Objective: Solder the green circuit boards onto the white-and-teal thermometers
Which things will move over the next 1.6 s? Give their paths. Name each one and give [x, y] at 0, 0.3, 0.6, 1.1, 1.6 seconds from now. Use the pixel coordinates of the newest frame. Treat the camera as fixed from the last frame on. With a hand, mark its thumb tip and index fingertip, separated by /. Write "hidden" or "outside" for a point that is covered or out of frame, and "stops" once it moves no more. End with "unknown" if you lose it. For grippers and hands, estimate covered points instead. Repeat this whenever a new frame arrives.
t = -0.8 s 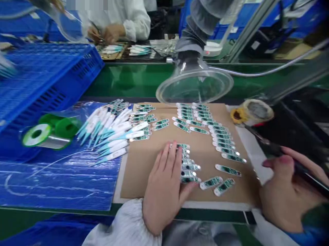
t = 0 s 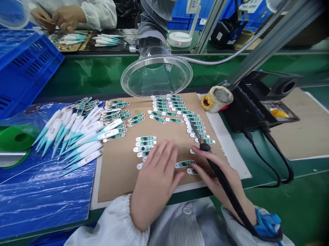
black soldering iron: [216, 168] [230, 181] [208, 182] [186, 176] [185, 157]
green circuit board: [185, 164] [193, 165] [180, 177] [153, 178] [149, 171]
green circuit board: [195, 171] [198, 172] [181, 182] [154, 185] [149, 177]
left hand: [180, 167]/[175, 148] [190, 167]/[190, 167] [179, 182]/[178, 176] [150, 195]/[154, 180] [147, 181]/[150, 170]
right hand: [194, 164]/[197, 151] [211, 175]/[214, 163] [191, 183]/[188, 172] [172, 173]/[167, 162] [170, 161]/[170, 147]

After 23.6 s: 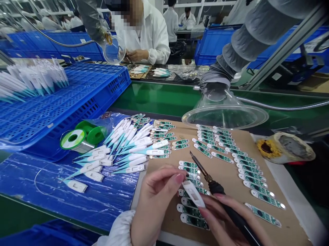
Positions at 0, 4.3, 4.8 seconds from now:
white-and-teal thermometer: [191, 191] hidden [187, 206]
left hand: [183, 174]/[186, 176] [161, 175]/[171, 168] [176, 183]/[178, 186]

